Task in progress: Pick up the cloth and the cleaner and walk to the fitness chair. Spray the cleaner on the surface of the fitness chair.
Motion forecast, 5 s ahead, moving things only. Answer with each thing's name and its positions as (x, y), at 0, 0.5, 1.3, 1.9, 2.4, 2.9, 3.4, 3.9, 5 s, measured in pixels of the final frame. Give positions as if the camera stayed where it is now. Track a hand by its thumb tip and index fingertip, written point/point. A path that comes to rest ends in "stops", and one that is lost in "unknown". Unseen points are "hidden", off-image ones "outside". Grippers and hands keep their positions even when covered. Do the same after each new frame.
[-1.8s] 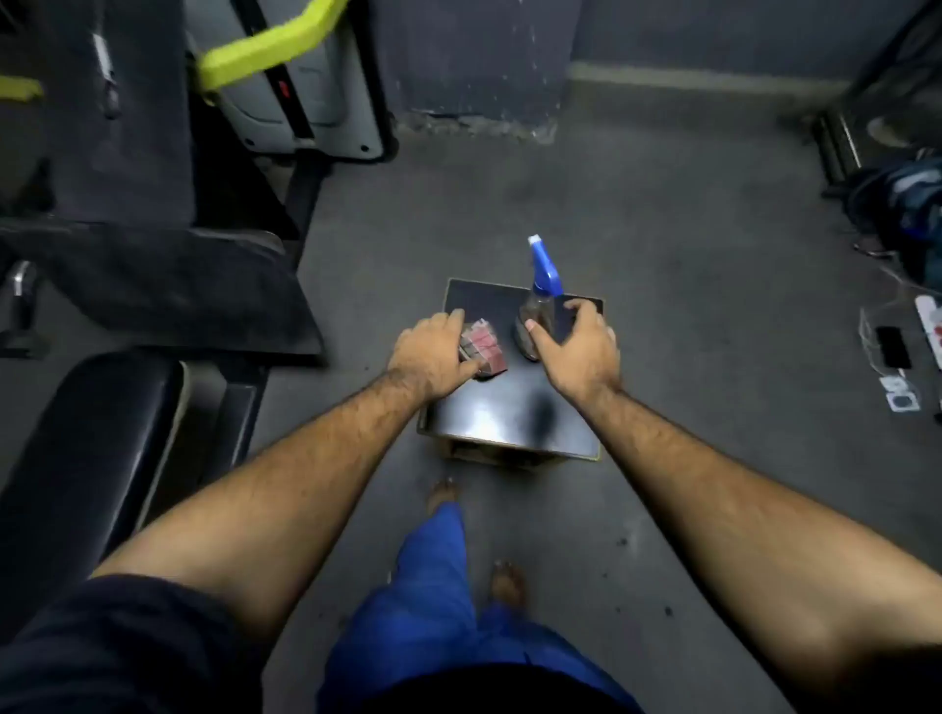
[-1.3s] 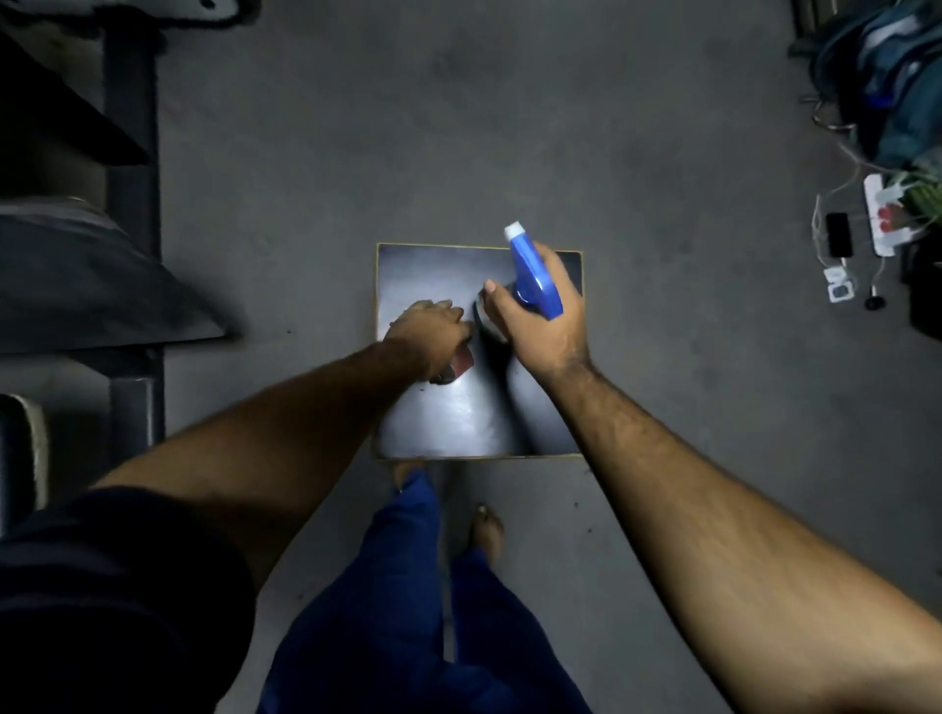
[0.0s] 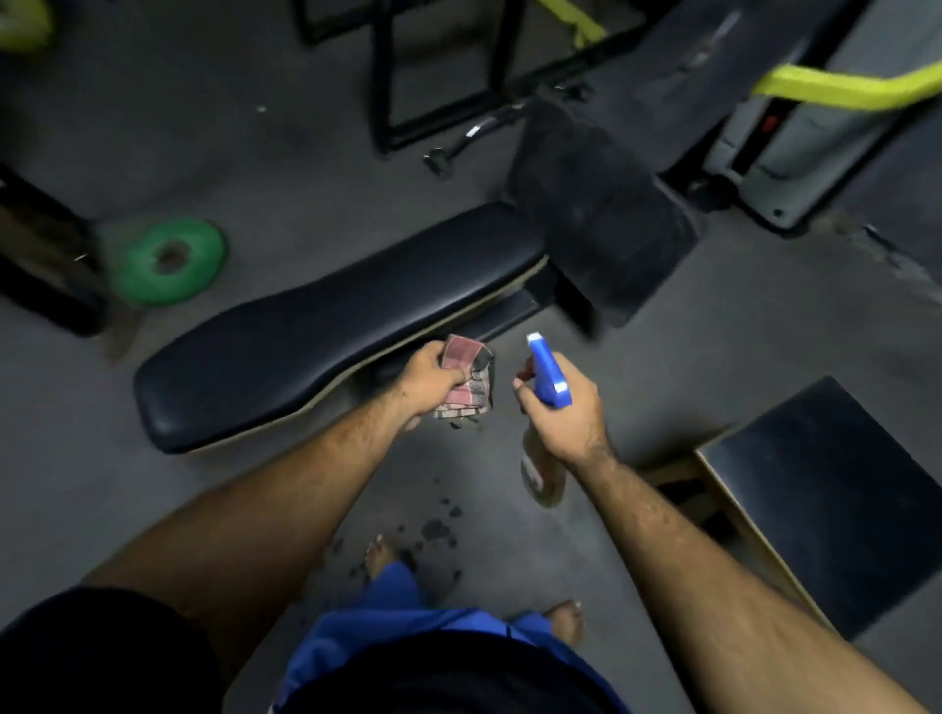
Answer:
red checked cloth: (467, 378) (267, 341) (354, 294) stops
cleaner spray bottle with blue trigger head: (545, 434) (319, 347) (371, 285) (295, 312) (251, 335) (207, 357) (212, 382) (284, 388) (351, 376)
left hand: (463, 379)/(465, 360) (262, 338)/(255, 327) (352, 288)/(347, 293) (261, 327)/(242, 321) (209, 363)/(181, 362) (198, 373)/(176, 377) (183, 390)/(162, 401) (226, 386)/(190, 389) (283, 359)/(255, 350)
right hand: (519, 388)/(530, 386) (268, 298)/(291, 297) (345, 267)/(346, 262) (258, 291)/(267, 290) (203, 313)/(217, 315) (157, 352)/(166, 349) (165, 379)/(175, 375) (235, 375)/(250, 376) (306, 357)/(318, 357)

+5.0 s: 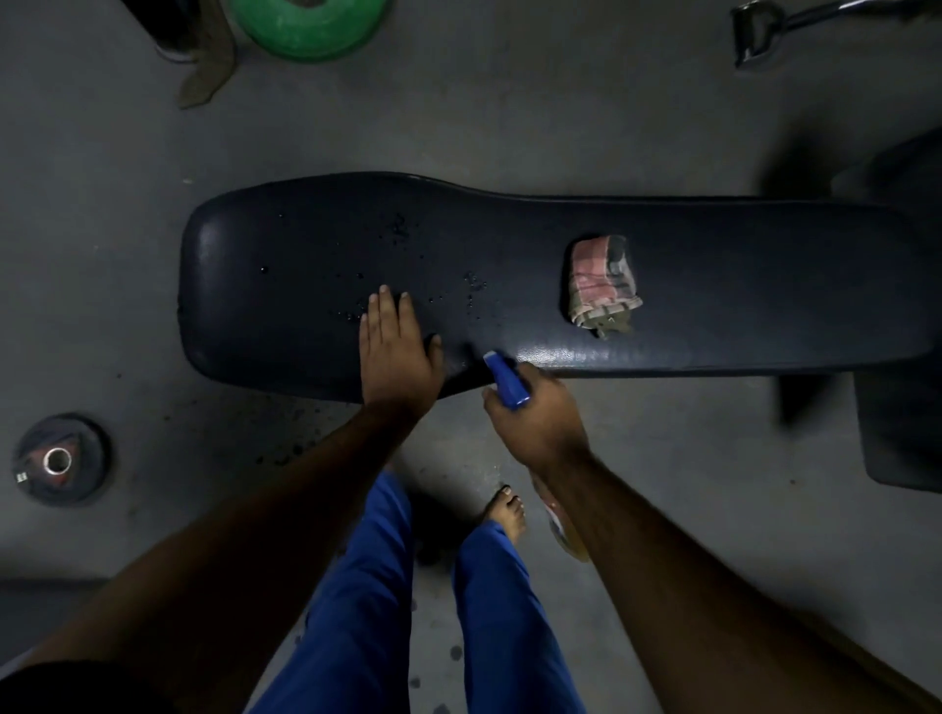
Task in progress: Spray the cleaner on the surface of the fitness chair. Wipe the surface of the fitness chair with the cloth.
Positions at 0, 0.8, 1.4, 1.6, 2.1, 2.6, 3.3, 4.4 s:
red checked cloth: (602, 283) (602, 283) (602, 283) (602, 283) (605, 273) (608, 273) (625, 280) (575, 214)
cleaner spray bottle with blue trigger head: (545, 471) (574, 370) (555, 370) (609, 392) (760, 265) (753, 239) (765, 267) (765, 267)
left hand: (435, 336)/(398, 293) (480, 329)/(436, 277) (476, 326)/(440, 275) (517, 334)/(490, 283) (631, 310)/(615, 269) (635, 308)/(617, 266) (642, 355)/(624, 311) (479, 286)/(459, 242)
right hand: (485, 387)/(502, 392) (527, 256)/(549, 266) (484, 255)/(506, 260) (573, 291)/(583, 286) (835, 184)/(861, 163) (811, 194)/(860, 159) (718, 327)/(733, 331) (558, 253)/(569, 208)

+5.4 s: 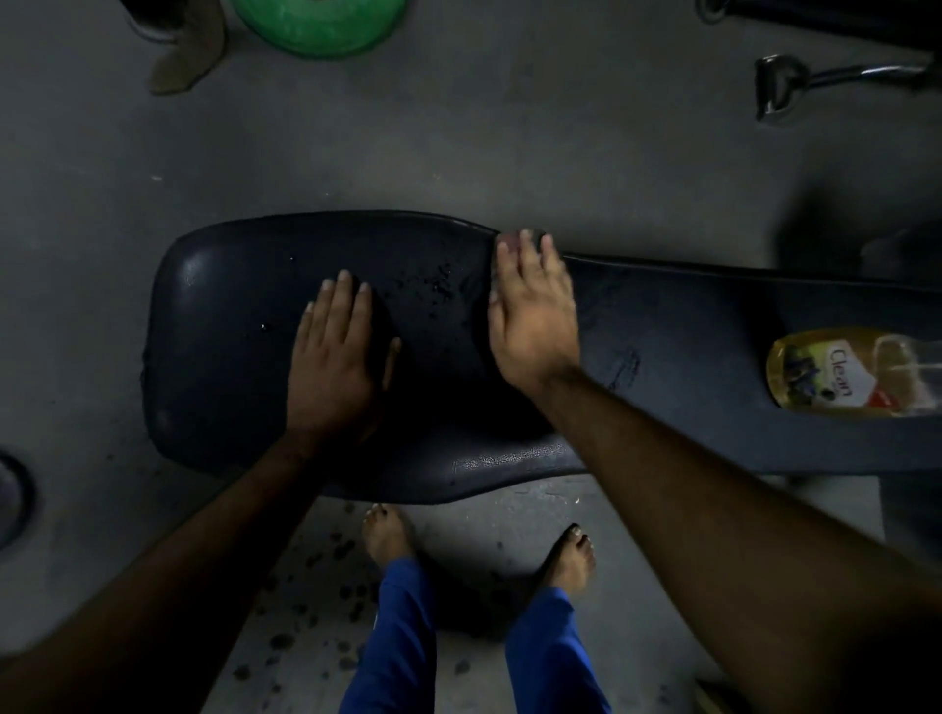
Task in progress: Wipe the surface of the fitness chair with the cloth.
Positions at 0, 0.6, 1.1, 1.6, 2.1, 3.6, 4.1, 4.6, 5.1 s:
red checked cloth: (515, 247) (418, 245) (331, 243) (344, 216) hidden hidden hidden hidden hidden
left hand: (392, 338)/(357, 287) (355, 333)/(318, 283) (311, 339)/(274, 292) (280, 353)/(248, 303) (237, 365)/(196, 328) (203, 391)/(170, 361) (196, 406)/(164, 372) (188, 418)/(163, 376) (72, 428)/(54, 387)
right hand: (502, 295)/(507, 248) (469, 249)/(482, 214) (367, 303)/(337, 256) (370, 255)/(371, 214) (238, 316)/(223, 265) (215, 354)/(163, 326) (172, 356)/(149, 334) (175, 323)/(163, 286) (195, 373)/(173, 308)

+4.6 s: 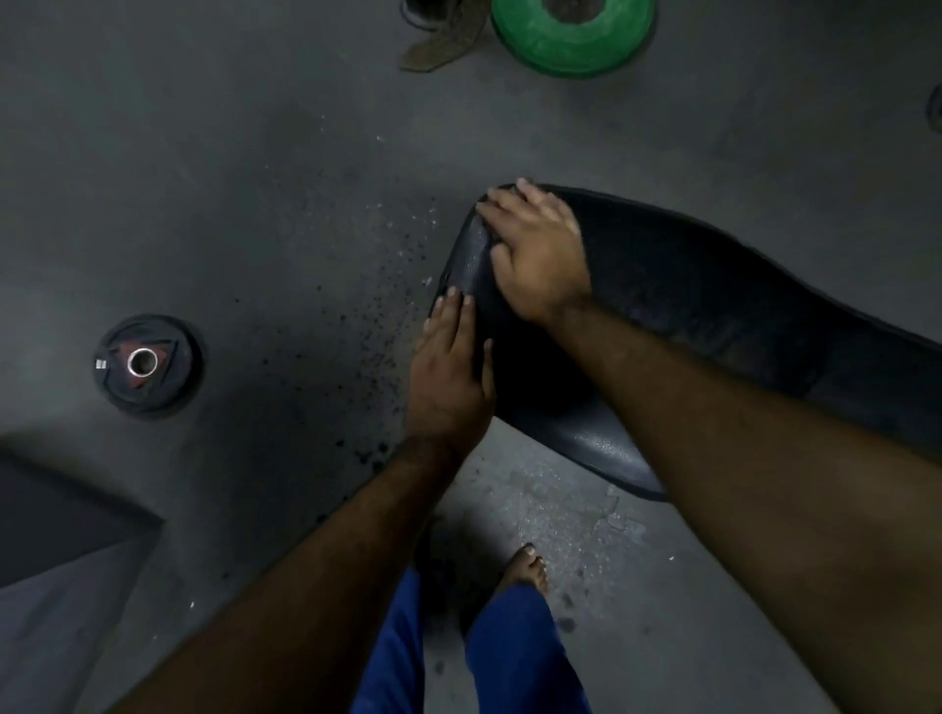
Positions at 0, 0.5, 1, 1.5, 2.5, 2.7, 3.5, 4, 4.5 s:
red checked cloth: hidden hidden hidden (556, 273) (658, 307) (679, 314) (670, 370) (777, 292) (794, 314)
left hand: (485, 340)/(466, 298) (402, 317)/(386, 279) (424, 278)/(414, 250) (478, 286)/(478, 252) (500, 304)/(515, 261) (522, 309)/(546, 265) (610, 331)/(621, 287) (648, 309)/(646, 264) (705, 343)/(701, 288)
right hand: (500, 256)/(482, 223) (493, 304)/(492, 244) (451, 384)/(433, 347) (535, 336)/(550, 278) (548, 340)/(561, 286) (638, 359)/(664, 311) (629, 432)/(654, 371) (742, 337)/(758, 290) (777, 376)/(776, 316)

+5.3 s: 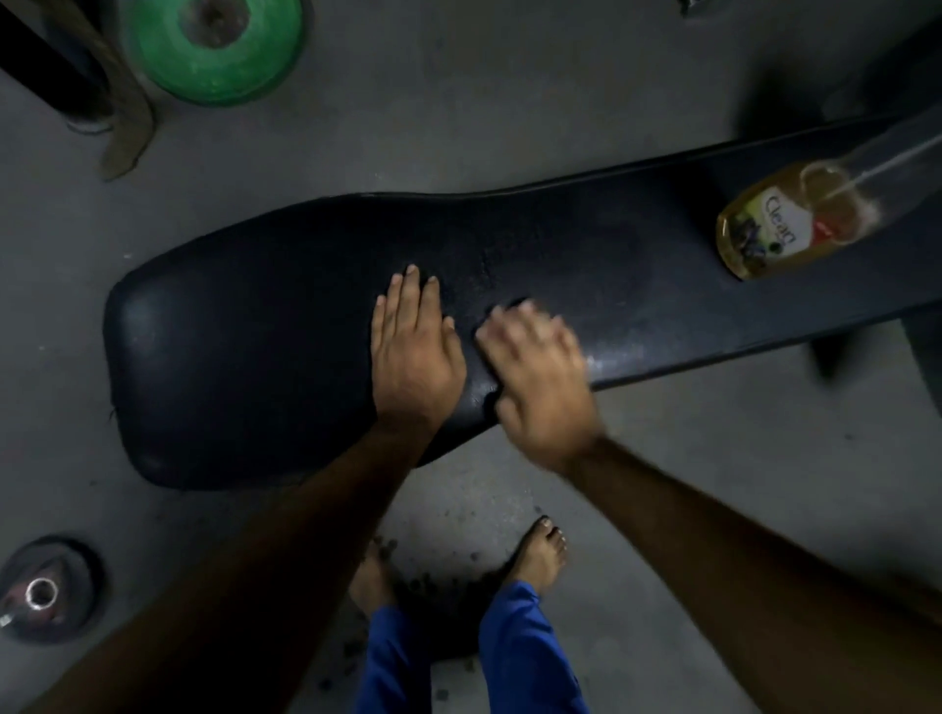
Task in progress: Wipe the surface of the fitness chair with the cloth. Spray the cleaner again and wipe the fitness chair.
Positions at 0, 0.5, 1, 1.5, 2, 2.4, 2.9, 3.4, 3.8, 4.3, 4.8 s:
red checked cloth: (505, 317) (560, 277) (379, 402) (401, 370) (413, 379) (484, 350) (555, 276) (551, 308) (601, 288) (583, 310) (583, 310)
cleaner spray bottle with blue trigger head: (846, 197) (846, 197) (846, 197) (846, 197) (846, 197) (846, 197) (846, 197) (846, 197) (846, 197) (797, 168) (822, 209)
left hand: (444, 320)/(428, 280) (365, 344)/(360, 304) (297, 358)/(308, 319) (255, 371)/(266, 332) (341, 378)/(351, 339) (428, 346)/(430, 307) (528, 299)/(513, 257) (535, 314)/(523, 263) (686, 304)/(658, 292) (748, 214)/(712, 168) (695, 226)/(662, 176)
right hand: (504, 397)/(487, 328) (542, 356)/(540, 289) (351, 500)/(343, 422) (378, 457)/(369, 384) (383, 475)/(372, 402) (507, 424)/(470, 370) (562, 346)/(552, 280) (571, 354)/(567, 270) (833, 246)/(838, 275) outside outside

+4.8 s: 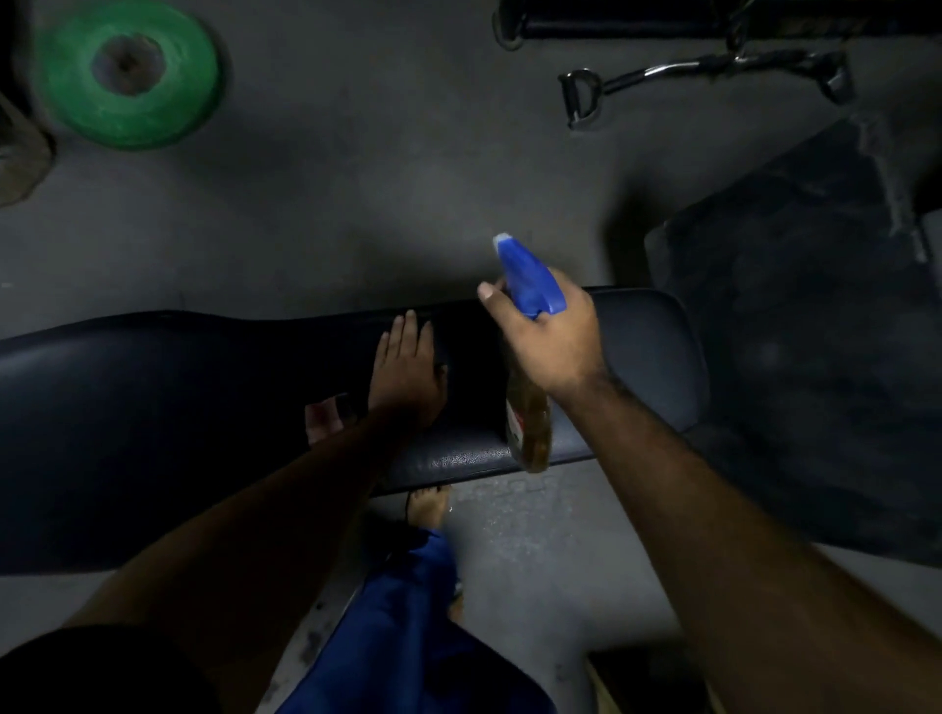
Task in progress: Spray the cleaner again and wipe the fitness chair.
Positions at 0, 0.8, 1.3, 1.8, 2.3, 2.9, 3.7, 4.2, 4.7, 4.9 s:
cleaner spray bottle with blue trigger head: (528, 375) (502, 463) (530, 481) (581, 474) (651, 469) (709, 483) (662, 533) (595, 554) (519, 543) (494, 522)
left hand: (442, 372)/(423, 326) (440, 381)/(413, 344) (446, 385)/(416, 349) (491, 386)/(467, 352) (581, 399)/(560, 360) (606, 397)/(580, 359) (576, 415)/(555, 379) (528, 419)/(512, 378) (422, 424)/(408, 385) (404, 418)/(379, 379)
right hand: (486, 284)/(506, 303) (456, 389)/(464, 385) (460, 387)/(473, 393) (530, 377)/(548, 390) (618, 369)/(633, 381) (711, 385)/(722, 395) (650, 451)/(662, 461) (572, 474)/(584, 472) (480, 465)/(494, 471) (448, 448)/(469, 470)

